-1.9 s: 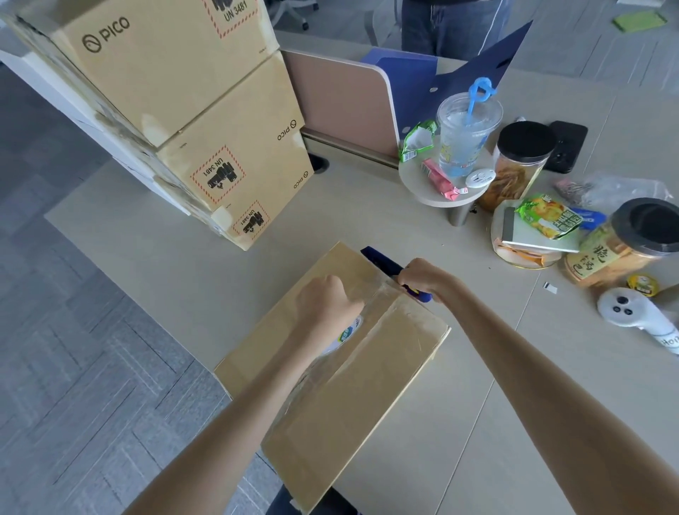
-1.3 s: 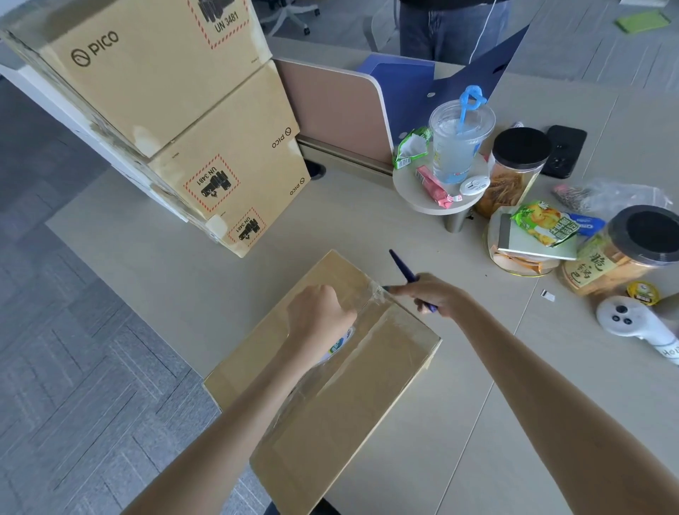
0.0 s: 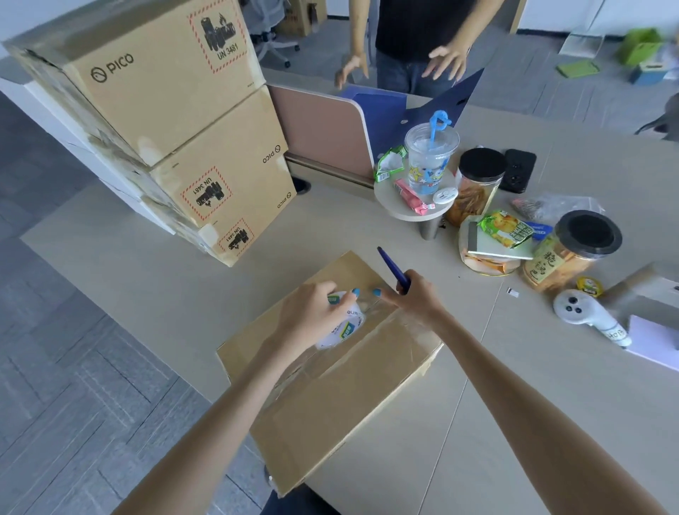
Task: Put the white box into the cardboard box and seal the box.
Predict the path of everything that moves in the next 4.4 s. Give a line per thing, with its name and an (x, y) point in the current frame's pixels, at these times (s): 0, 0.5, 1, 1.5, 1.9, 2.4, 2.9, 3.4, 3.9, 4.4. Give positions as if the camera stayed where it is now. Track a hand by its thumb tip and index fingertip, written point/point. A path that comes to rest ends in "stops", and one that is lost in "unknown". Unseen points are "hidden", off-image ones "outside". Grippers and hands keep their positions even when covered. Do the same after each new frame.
taped brown cardboard box: (331, 363) (386, 344) (386, 339) (388, 337) (388, 337) (388, 337) (394, 337) (392, 339) (388, 339) (363, 343)
roll of clear tape: (339, 322) (410, 320) (326, 330) (271, 337) (277, 341) (276, 343) (277, 344) (264, 345) (248, 347) (239, 354)
blue utility knife: (398, 274) (485, 299) (486, 298) (486, 297) (487, 298) (441, 290) (335, 308) (316, 310) (308, 312) (286, 334)
left hand: (347, 290)/(321, 303) (408, 309)/(387, 317) (337, 314)/(309, 316) (290, 323)/(261, 329) (296, 328)/(260, 337) (300, 338)/(268, 335) (305, 339)/(284, 340) (264, 341)/(242, 342) (265, 338)/(253, 329) (257, 338)/(257, 338)
right hand: (375, 289)/(398, 292) (460, 305)/(480, 320) (461, 304)/(479, 318) (461, 305)/(476, 318) (461, 306)/(479, 320) (436, 297)/(447, 295) (338, 307)/(338, 310) (318, 311)/(323, 315) (314, 336)/(312, 323) (289, 352)/(296, 347)

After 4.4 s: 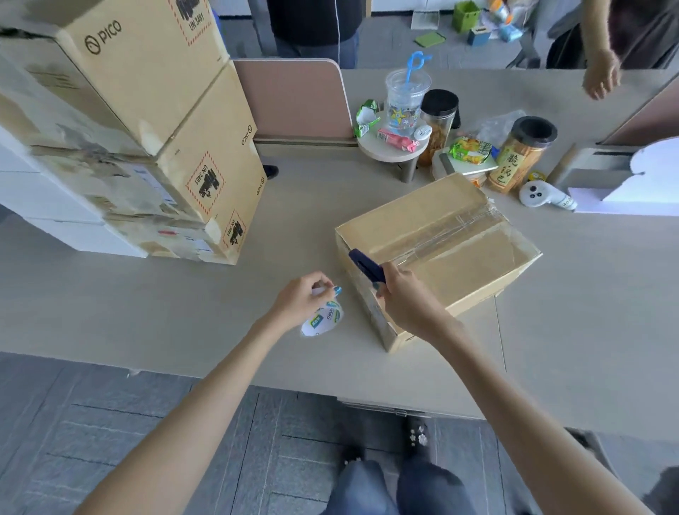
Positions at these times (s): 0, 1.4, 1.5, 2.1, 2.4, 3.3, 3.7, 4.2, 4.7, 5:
roll of clear tape: (321, 314) (309, 320) (308, 322) (292, 334) (299, 328) (317, 313) (315, 319) (325, 329) (331, 325) (331, 325)
blue utility knife: (370, 270) (349, 262) (350, 259) (352, 247) (341, 291) (346, 293) (337, 308) (337, 332) (356, 327) (356, 327)
left hand: (334, 291)/(330, 295) (312, 286)/(311, 291) (313, 288)/(311, 294) (299, 300)/(297, 309) (297, 290)/(312, 302) (317, 298)/(306, 278) (321, 305)/(316, 297) (327, 316)/(329, 310) (390, 265)/(386, 265) (427, 267)/(414, 241)
right hand: (383, 281)/(382, 278) (369, 285)/(365, 278) (373, 282)/(364, 269) (369, 285)/(369, 258) (345, 272)/(346, 291) (345, 293)/(344, 300) (369, 287)/(360, 280) (384, 281)/(379, 272) (428, 260)/(421, 254) (458, 252)/(443, 225)

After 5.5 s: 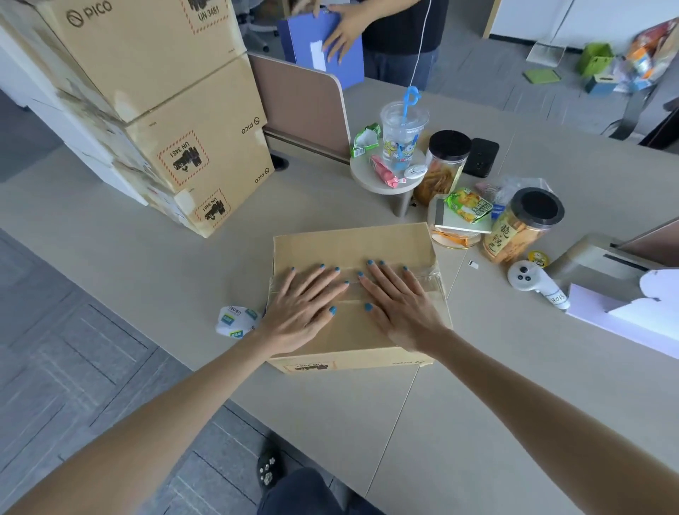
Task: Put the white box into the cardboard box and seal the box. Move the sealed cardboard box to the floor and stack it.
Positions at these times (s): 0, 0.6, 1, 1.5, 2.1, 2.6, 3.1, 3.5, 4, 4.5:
taped brown cardboard box: (358, 295) (360, 294) (362, 294) (336, 268) (71, 286) outside outside outside outside outside
left hand: (329, 306)/(341, 283) (294, 299)/(270, 273) (298, 308)/(276, 276) (263, 283)/(235, 245) outside outside outside outside outside outside
right hand: (372, 303)/(367, 278) (426, 286)/(427, 259) (421, 292)/(423, 260) (406, 260)/(415, 224) (192, 252)/(195, 212) outside outside outside outside outside

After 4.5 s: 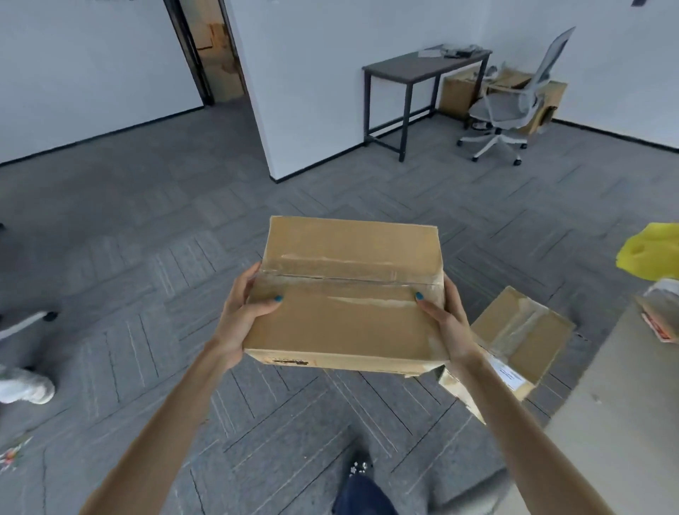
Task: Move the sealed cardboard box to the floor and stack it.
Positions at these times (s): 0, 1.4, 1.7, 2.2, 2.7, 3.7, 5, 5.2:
taped brown cardboard box: (348, 293) (497, 210) (514, 227) (491, 250) (456, 307) (441, 358) (445, 360) (438, 358)
left hand: (285, 299)/(266, 262) (460, 139)/(477, 125) (488, 140)/(509, 132) (488, 161)/(513, 160) (455, 242)/(475, 245) (442, 306)/(457, 309) (428, 307)/(443, 317) (429, 300)/(443, 309)
right hand: (418, 302)/(428, 271) (496, 182)/(521, 183) (498, 189)/(521, 197) (460, 202)/(473, 214) (429, 280)/(436, 290) (418, 333)/(424, 345) (406, 327)/(427, 333) (411, 314)/(428, 320)

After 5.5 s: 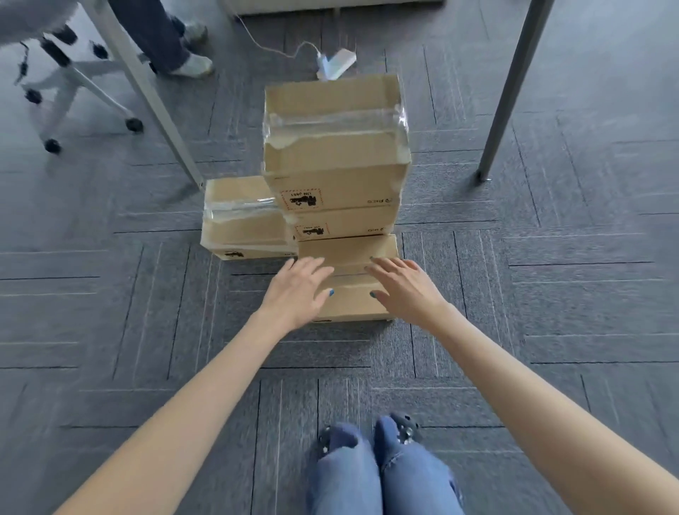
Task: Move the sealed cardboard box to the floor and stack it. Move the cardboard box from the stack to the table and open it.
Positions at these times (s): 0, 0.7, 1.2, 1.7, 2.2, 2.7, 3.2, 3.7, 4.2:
left hand: (331, 285)/(332, 261) outside outside outside outside outside outside outside outside
right hand: (370, 289)/(365, 260) outside unknown

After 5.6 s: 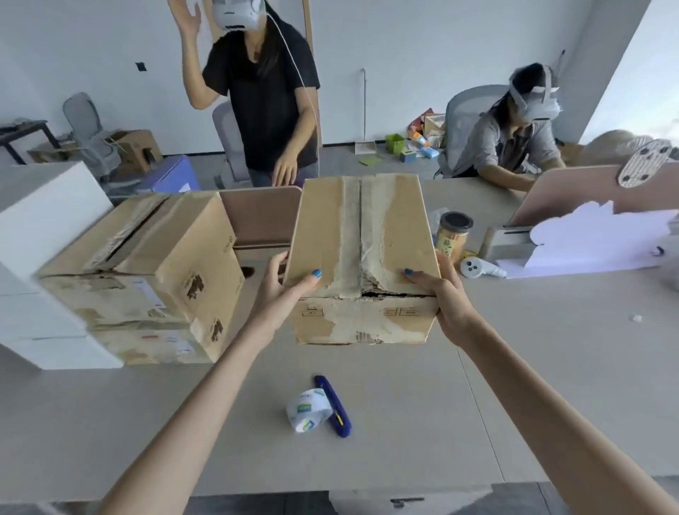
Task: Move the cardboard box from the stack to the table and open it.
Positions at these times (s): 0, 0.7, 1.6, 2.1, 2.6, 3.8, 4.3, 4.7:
worn PICO cardboard box: (362, 258) (422, 350) (423, 353) (415, 348) (418, 356) (416, 351) (428, 356) (423, 355)
left hand: (317, 276)/(296, 252) (402, 391)/(373, 358) (392, 407)/(405, 362) (366, 385)/(361, 366) (364, 381)/(364, 354) (422, 363)/(407, 350) (437, 395)/(425, 410) (409, 438)/(422, 399)
right hand: (408, 277)/(418, 253) (480, 385)/(482, 354) (488, 397)/(485, 367) (507, 376)/(500, 357) (510, 380)/(503, 372) (504, 374)/(502, 350) (512, 406)/(498, 388) (506, 425)/(488, 404)

